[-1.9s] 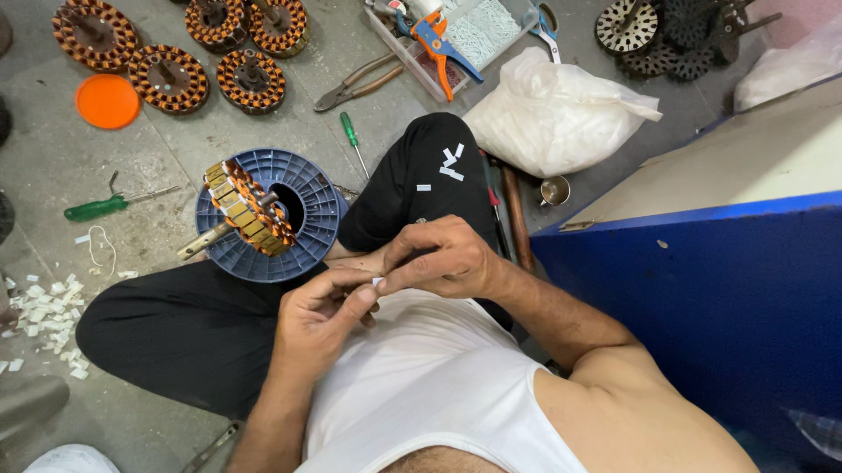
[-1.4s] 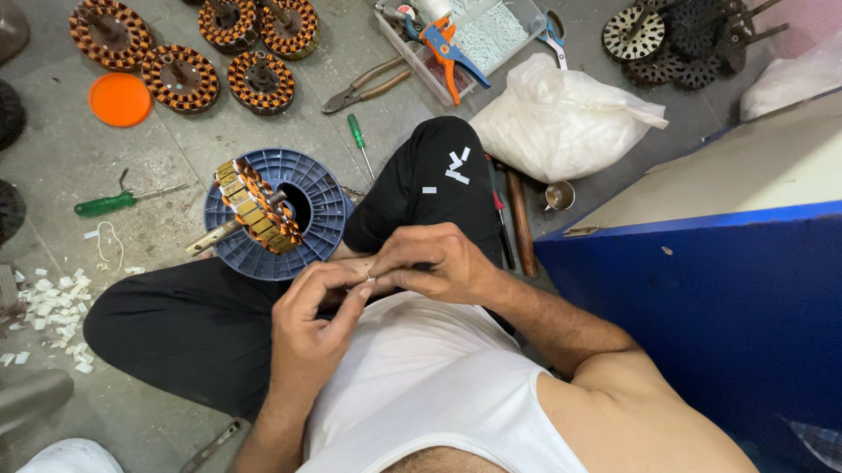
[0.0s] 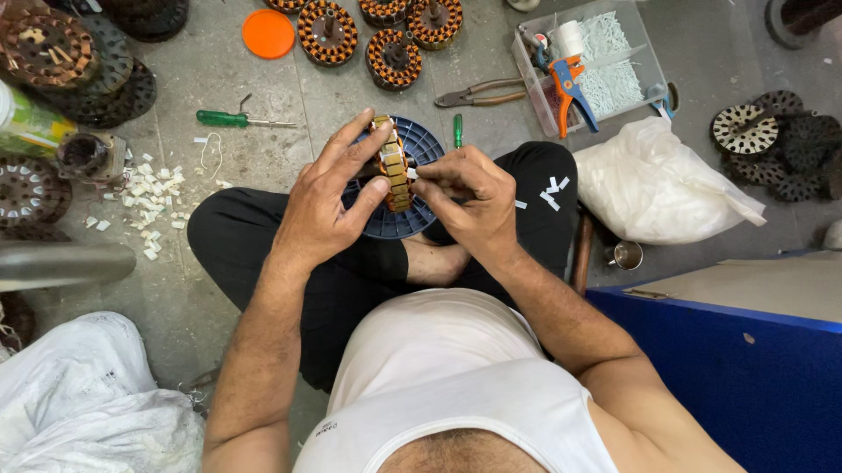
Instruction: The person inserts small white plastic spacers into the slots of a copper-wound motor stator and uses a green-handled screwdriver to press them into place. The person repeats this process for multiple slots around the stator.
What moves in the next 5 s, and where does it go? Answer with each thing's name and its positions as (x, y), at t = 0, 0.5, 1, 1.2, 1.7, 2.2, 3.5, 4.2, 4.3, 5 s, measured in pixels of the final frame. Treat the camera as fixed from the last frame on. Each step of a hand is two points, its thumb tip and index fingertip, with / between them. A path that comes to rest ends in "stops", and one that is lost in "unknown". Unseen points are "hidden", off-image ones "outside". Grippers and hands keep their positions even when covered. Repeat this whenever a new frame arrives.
copper-wound motor stator with shaft: (393, 164) (390, 163) (391, 162) (389, 163) (386, 163) (386, 164) (372, 163) (378, 160) (378, 158) (386, 163)
green-handled screwdriver: (458, 141) (458, 141) (458, 141) (458, 141) (458, 141) hidden (450, 129) (482, 108) (489, 107) (443, 176)
left hand: (386, 184)/(388, 129) (384, 183)/(387, 131) (385, 182)/(387, 129) (385, 182)/(386, 131) (381, 184)/(381, 131) (385, 185)/(382, 129) (391, 209)/(355, 118) (371, 180)/(358, 106) (372, 180)/(363, 108) (377, 180)/(376, 116)
right hand: (418, 187)/(422, 171) (416, 183)/(416, 168) (413, 178)/(416, 166) (412, 174)/(412, 164) (420, 169)/(417, 155) (406, 172)/(404, 162) (453, 141)/(456, 137) (462, 120)/(478, 95) (466, 120)/(487, 95) (415, 176)/(439, 158)

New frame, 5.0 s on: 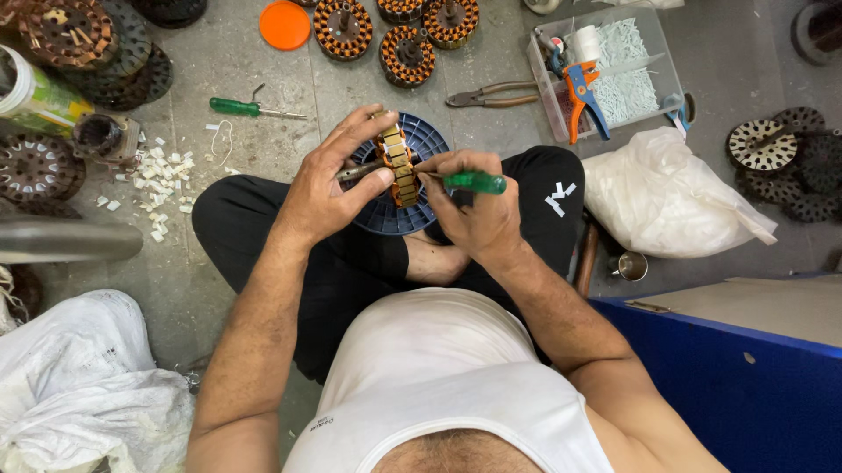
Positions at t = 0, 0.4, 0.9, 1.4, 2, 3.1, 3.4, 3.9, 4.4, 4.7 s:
copper-wound motor stator with shaft: (399, 163) (397, 161) (394, 163) (393, 159) (386, 151) (390, 161) stops
green-handled screwdriver: (454, 180) (467, 151) (468, 175) (462, 170) (372, 182) (439, 146) (444, 149) (451, 114) (452, 117) (443, 134)
left hand: (389, 180)/(392, 116) (385, 178)/(389, 120) (381, 177)/(385, 119) (395, 196)/(374, 122) (401, 198)/(372, 140) (398, 201)/(373, 169) (397, 200)/(375, 172) stops
right hand: (426, 178)/(451, 161) (427, 164)/(464, 139) (431, 173)/(461, 164) (429, 171)/(458, 156) (374, 177)/(366, 157) (407, 154)/(426, 133) (412, 157)/(434, 134) (422, 139)/(446, 98) (422, 142)/(447, 103) (417, 149)/(441, 114)

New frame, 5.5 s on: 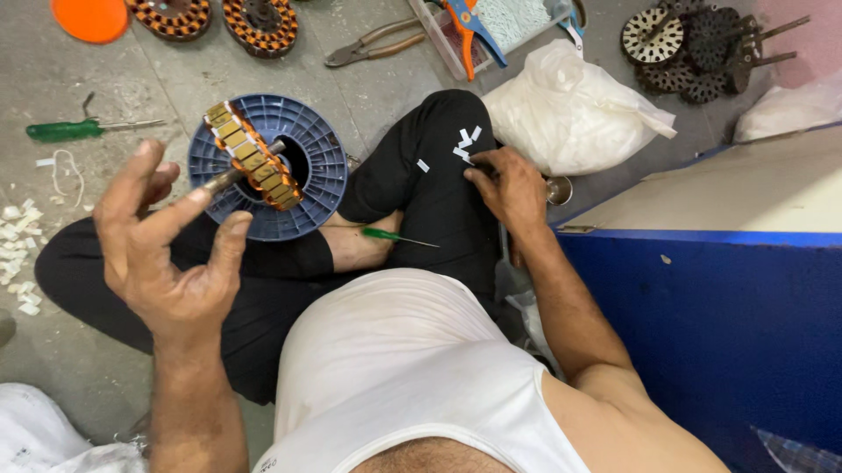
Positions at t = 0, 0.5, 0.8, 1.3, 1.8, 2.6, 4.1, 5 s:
small white plastic spacer: (468, 160) (457, 167) (363, 266) (340, 272) (304, 221) (270, 163) stops
left hand: (258, 208)/(201, 194) (319, 263)/(299, 253) (365, 277)/(355, 258) (339, 285)/(333, 275) (292, 242)/(278, 231) (248, 187)/(209, 132) (248, 190)/(222, 140) (245, 193)/(221, 142)
right hand: (467, 171)/(477, 157) (455, 171)/(462, 165) (380, 270)/(373, 255) (351, 273)/(344, 259) (333, 217)/(315, 205) (286, 169)/(278, 157) (290, 158)/(281, 140) (286, 164)/(280, 151)

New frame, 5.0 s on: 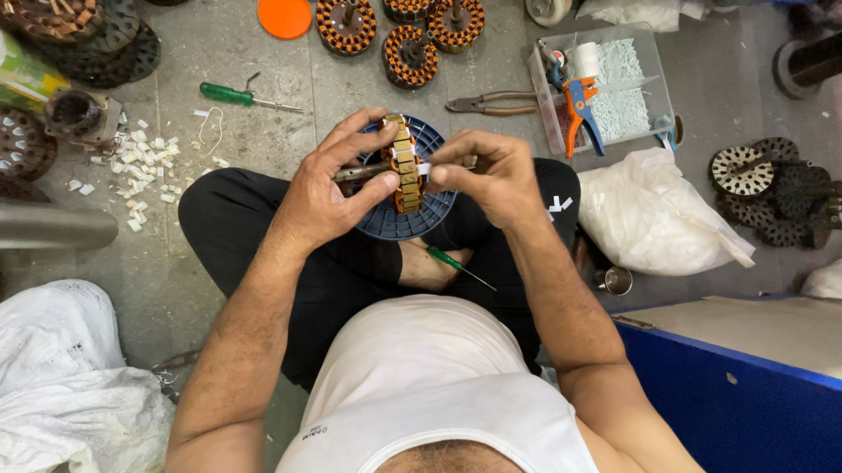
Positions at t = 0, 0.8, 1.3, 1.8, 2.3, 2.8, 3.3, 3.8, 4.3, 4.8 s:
left hand: (395, 182)/(395, 136) (400, 177)/(399, 138) (401, 176)/(399, 138) (396, 181)/(399, 137) (397, 180)/(399, 134) (397, 182)/(400, 137) (397, 185)/(399, 134) (395, 184)/(396, 134) (392, 175)/(395, 132) (420, 218)/(401, 119)
right hand: (435, 172)/(435, 160) (433, 176)/(428, 159) (431, 172)/(427, 159) (432, 170)/(431, 156) (424, 177)/(423, 163) (426, 179)/(427, 166) (430, 175)/(430, 162) (421, 178)/(422, 164) (420, 168)/(428, 141) (455, 270)/(458, 261)

